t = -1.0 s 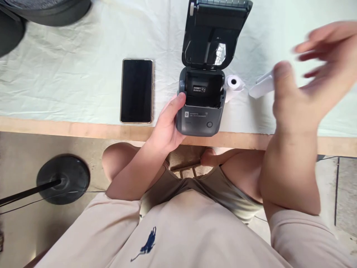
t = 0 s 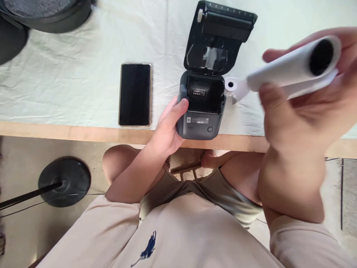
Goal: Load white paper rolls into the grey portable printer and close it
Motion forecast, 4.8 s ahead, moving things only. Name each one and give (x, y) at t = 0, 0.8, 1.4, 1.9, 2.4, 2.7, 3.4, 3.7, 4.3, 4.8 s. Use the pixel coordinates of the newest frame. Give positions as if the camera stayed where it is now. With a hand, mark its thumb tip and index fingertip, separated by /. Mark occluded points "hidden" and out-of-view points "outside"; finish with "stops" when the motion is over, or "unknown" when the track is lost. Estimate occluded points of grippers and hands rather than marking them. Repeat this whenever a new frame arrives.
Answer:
grey portable printer: (202, 102) (203, 102) (205, 105) (204, 107) (203, 107) (203, 107) (209, 109) (209, 109) (203, 104) (201, 104)
white paper roll with wide core: (295, 65) (204, 106) (206, 110) (198, 136) (199, 129) (197, 130) (213, 115) (214, 116) (293, 63) (273, 75)
left hand: (187, 94)/(193, 100) (202, 110)/(197, 100) (202, 123)/(196, 103) (193, 102)/(197, 98) (178, 89)/(201, 94) (179, 90)/(196, 92) (201, 103)/(207, 104) (203, 106)/(208, 106) (176, 91)/(191, 94) (178, 91)/(190, 96)
right hand: (246, 98)/(325, 3) (221, 110)/(221, 111) (306, 68)/(281, 20) (204, 115)/(209, 79) (214, 119)/(210, 80) (211, 127)/(217, 82) (222, 111)/(216, 100) (220, 118)/(213, 97) (277, 75)/(300, 58) (220, 100)/(226, 74)

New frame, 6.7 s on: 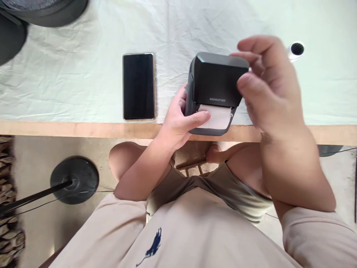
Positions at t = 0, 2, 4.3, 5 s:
white paper roll with narrow core: (215, 117) hidden hidden (249, 79)
white paper roll with wide core: (295, 51) (295, 51) (273, 60) (214, 97)
left hand: (219, 103)/(206, 89) (193, 83)/(206, 86) (203, 85)/(206, 87) (211, 97)/(206, 91)

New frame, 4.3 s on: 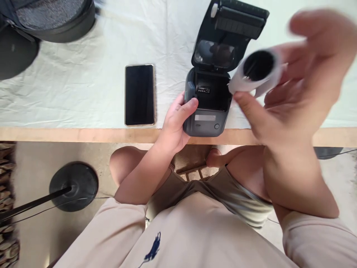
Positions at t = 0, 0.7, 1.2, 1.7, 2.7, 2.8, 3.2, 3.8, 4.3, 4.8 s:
white paper roll with wide core: (255, 73) (208, 104) (210, 116) (201, 133) (200, 128) (199, 128) (210, 104) (233, 100) (290, 60) (279, 67)
left hand: (198, 94)/(201, 95) (205, 104)/(201, 98) (213, 125)/(197, 83) (201, 93)/(207, 95) (179, 84)/(198, 93) (179, 85)/(195, 94) (176, 79)/(200, 95) (198, 94)/(206, 98) (174, 87)/(199, 83) (181, 86)/(199, 88)
right hand: (231, 110)/(290, 14) (223, 110)/(229, 118) (228, 106)/(221, 79) (211, 127)/(210, 89) (212, 126)/(211, 86) (211, 130)/(211, 86) (260, 71)/(268, 76) (236, 107)/(237, 80) (266, 77)/(277, 61) (228, 93)/(229, 75)

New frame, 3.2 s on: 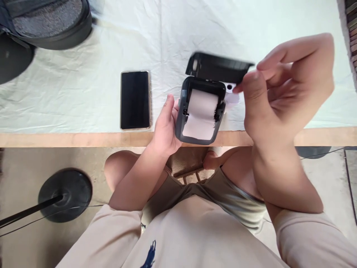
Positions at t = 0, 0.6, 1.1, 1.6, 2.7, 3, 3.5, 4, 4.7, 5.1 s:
white paper roll with narrow core: (230, 92) (230, 92) (230, 92) (226, 91) (213, 101) (196, 105) (202, 125) (197, 128) (198, 129) (203, 111)
white paper roll with wide core: (202, 109) (221, 106) (273, 70) (263, 76) stops
left hand: (171, 86)/(194, 100) (191, 100)/(199, 104) (169, 93)/(192, 90) (175, 92)/(192, 94) (195, 97)/(198, 101) (193, 102)/(195, 100) (201, 116)/(193, 104) (189, 94)/(195, 101) (172, 88)/(190, 99) (181, 94)/(197, 100)
right hand: (242, 80)/(249, 85) (226, 111)/(226, 87) (254, 83)/(262, 70) (220, 99)/(220, 82) (218, 105)/(204, 99) (200, 121)/(198, 125) (240, 84)/(233, 58) (198, 111)/(204, 81) (208, 127)/(212, 80) (245, 80)/(252, 88)

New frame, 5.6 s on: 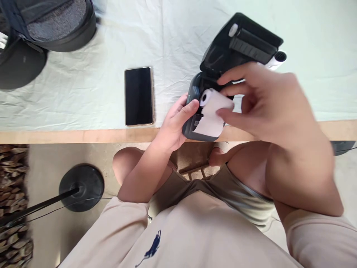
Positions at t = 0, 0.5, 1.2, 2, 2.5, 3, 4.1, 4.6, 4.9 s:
grey portable printer: (206, 102) (201, 97) (202, 97) (202, 97) (204, 97) (201, 97) (203, 98) (197, 97) (202, 99)
white paper roll with narrow core: (215, 107) (222, 98) (231, 85) stops
white paper roll with wide core: (277, 60) (271, 63) (266, 66) (256, 64) (216, 90) (250, 58) (218, 93) (199, 101) (205, 105)
left hand: (200, 95)/(203, 99) (178, 84)/(194, 88) (176, 84)/(193, 85) (189, 89)/(198, 92) (195, 91)/(200, 92) (188, 87)/(198, 91) (197, 92)/(201, 93) (190, 91)/(196, 94) (202, 106)/(196, 94)

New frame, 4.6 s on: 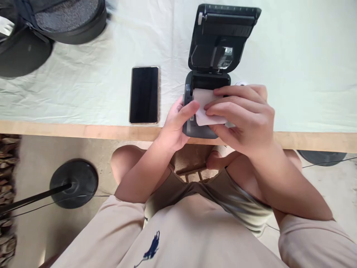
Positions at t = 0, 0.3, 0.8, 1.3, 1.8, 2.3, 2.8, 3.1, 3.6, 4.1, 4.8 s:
grey portable printer: (205, 100) (210, 103) (208, 103) (208, 104) (210, 107) (213, 105) (214, 107) (212, 104) (208, 100) stops
white paper roll with narrow core: (242, 84) (242, 84) (242, 84) (242, 84) (242, 84) (242, 84) (242, 84) (242, 84) (242, 84) (241, 88) (283, 62)
white paper roll with wide core: (207, 104) (211, 109) (208, 125) (204, 127) (204, 131) (213, 109) (220, 114) (300, 72) (274, 77) hidden hidden
left hand: (199, 94)/(203, 97) (210, 110)/(204, 98) (205, 105)/(202, 95) (200, 91)/(202, 90) (181, 87)/(197, 94) (192, 89)/(206, 98) (209, 99)/(214, 101) (197, 92)/(209, 97) (186, 85)/(206, 88) (183, 87)/(200, 89) (183, 87)/(200, 88)
right hand: (209, 115)/(207, 120) (238, 101)/(253, 71) (228, 106)/(225, 98) (212, 112)/(220, 86) (218, 125)/(216, 88) (263, 79)/(270, 96) (223, 116)/(215, 100) (278, 90)/(289, 63) (265, 88)/(282, 72) (228, 103)/(225, 83) (274, 75)/(278, 33)

